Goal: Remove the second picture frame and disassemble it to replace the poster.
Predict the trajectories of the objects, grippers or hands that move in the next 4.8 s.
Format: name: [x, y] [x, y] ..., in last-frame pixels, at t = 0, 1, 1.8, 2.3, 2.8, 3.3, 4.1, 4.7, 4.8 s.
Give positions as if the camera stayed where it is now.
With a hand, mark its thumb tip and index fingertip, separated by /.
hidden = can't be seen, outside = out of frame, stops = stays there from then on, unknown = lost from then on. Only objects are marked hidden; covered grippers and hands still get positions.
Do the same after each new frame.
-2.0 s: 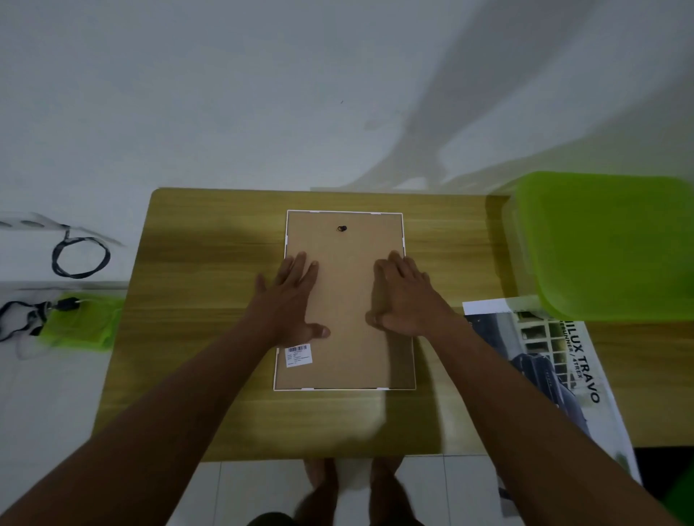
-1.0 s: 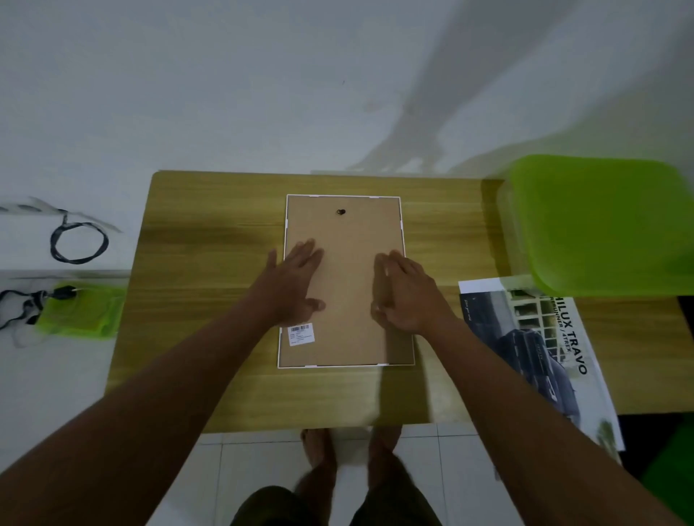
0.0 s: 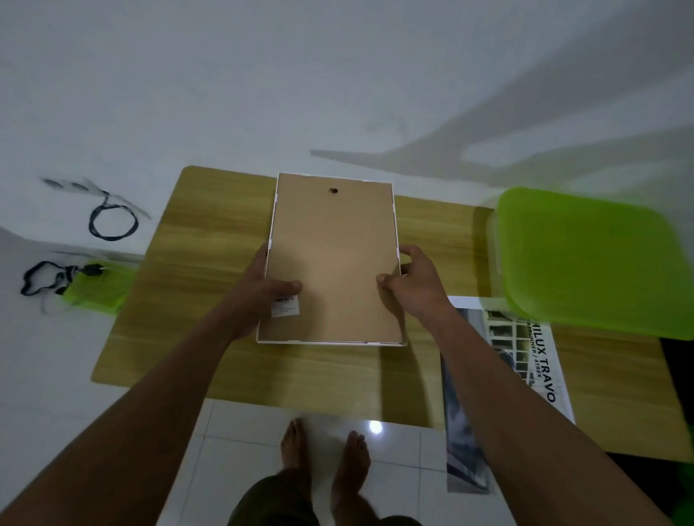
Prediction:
white picture frame with flower print: [333, 257] [400, 245] outside hidden hidden hidden hidden hidden hidden
left hand: [302, 289]/[294, 254] [311, 209]/[287, 128] unknown
right hand: [379, 276]/[393, 249] [487, 264]/[482, 249] unknown

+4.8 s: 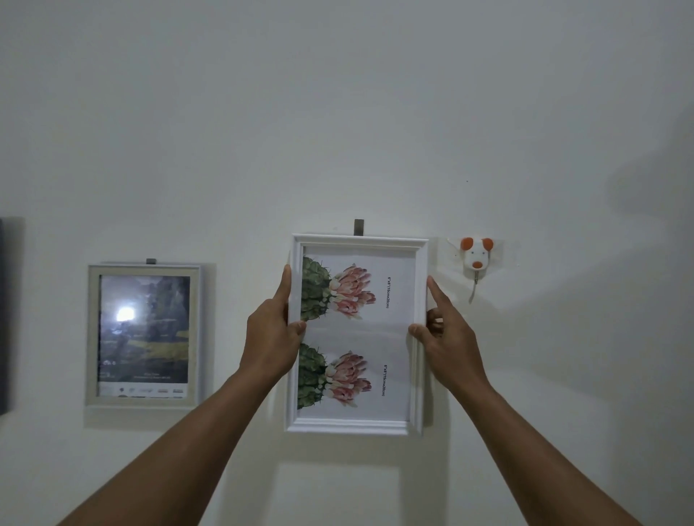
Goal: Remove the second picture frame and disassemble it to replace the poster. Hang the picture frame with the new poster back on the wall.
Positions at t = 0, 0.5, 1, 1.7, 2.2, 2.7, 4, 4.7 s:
left hand: [303, 318]/[283, 262] [304, 321]/[283, 263] [304, 321]/[282, 262] [311, 320]/[278, 265] [314, 380]/[290, 335] outside outside outside
right hand: [415, 322]/[433, 275] [417, 322]/[432, 279] [418, 322]/[433, 277] [417, 318]/[441, 281] [423, 387]/[443, 350] outside outside outside

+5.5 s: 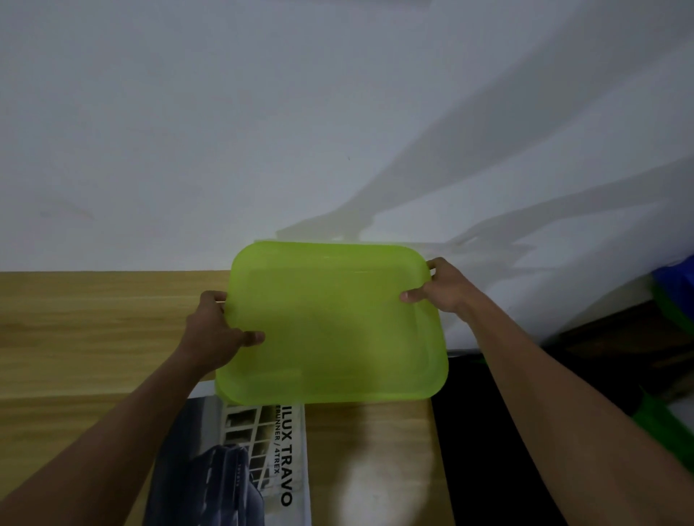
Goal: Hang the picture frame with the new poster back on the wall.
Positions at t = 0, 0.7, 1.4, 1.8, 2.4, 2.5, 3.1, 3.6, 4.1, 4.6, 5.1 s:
green plastic lid: [332, 322] [330, 320] [92, 363] [4, 357] [24, 348] stops
stack of Hilux car posters: [230, 466] [230, 466] [230, 466] [230, 466] [230, 466] [230, 466] [230, 466] [232, 500] [217, 523] outside outside
left hand: [263, 340]/[228, 300] [259, 340]/[228, 280] outside outside outside outside [91, 475]/[86, 453] outside/[152, 510] outside/[130, 498] outside outside
right hand: [394, 300]/[420, 272] [419, 314]/[430, 276] [208, 352]/[231, 284] [88, 352]/[130, 299] [85, 344]/[124, 315] [89, 344]/[124, 317] [187, 464]/[204, 443] [257, 515]/[282, 469] [268, 523]/[270, 482] outside/[225, 517] outside/[225, 524]

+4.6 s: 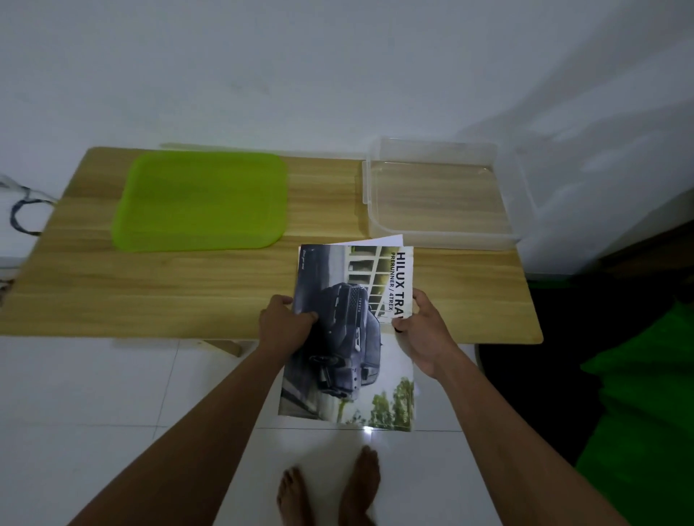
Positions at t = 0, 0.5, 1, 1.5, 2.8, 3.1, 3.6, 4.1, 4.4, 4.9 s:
stack of Hilux car posters: [350, 331] [349, 319] [372, 278] [450, 222] [436, 214] [439, 210] [441, 202] stops
left hand: [318, 313]/[293, 303] [307, 301]/[312, 289] [318, 258]/[332, 206] [388, 206]/[384, 183] [407, 229]/[375, 166] [410, 217]/[373, 166] [260, 176]/[237, 168] [144, 206]/[122, 196] [141, 223]/[120, 202] [103, 192]/[93, 163]
right hand: [397, 327]/[392, 295] [404, 324]/[404, 287] [433, 264]/[448, 218] [500, 195]/[512, 148] [438, 198]/[427, 178] [436, 183]/[432, 173] [332, 157]/[337, 143] [260, 200]/[277, 202] [255, 218]/[278, 210] [251, 202]/[281, 171]

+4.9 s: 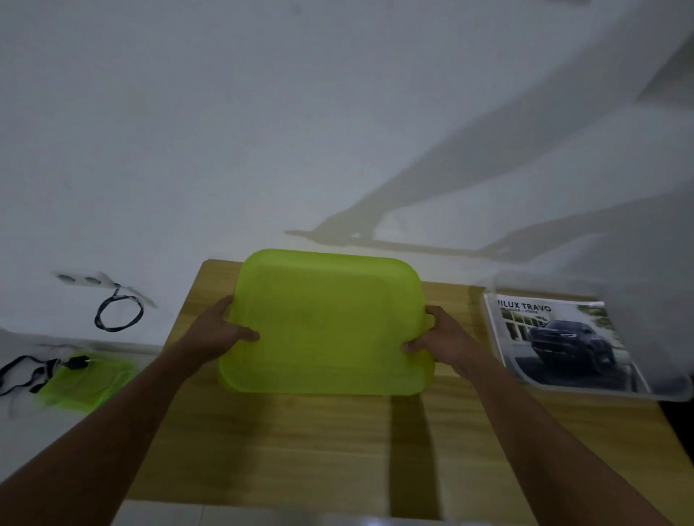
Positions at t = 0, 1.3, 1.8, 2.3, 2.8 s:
green plastic lid: [329, 323] [571, 336] stops
left hand: [261, 339]/[241, 298] [540, 345]/[494, 303] [533, 345]/[498, 304] [554, 345]/[511, 301] [574, 349]/[529, 301]
right hand: [404, 352]/[420, 312] [669, 356]/[666, 324] [656, 352]/[660, 319] [643, 348]/[658, 319] [637, 344]/[652, 316]

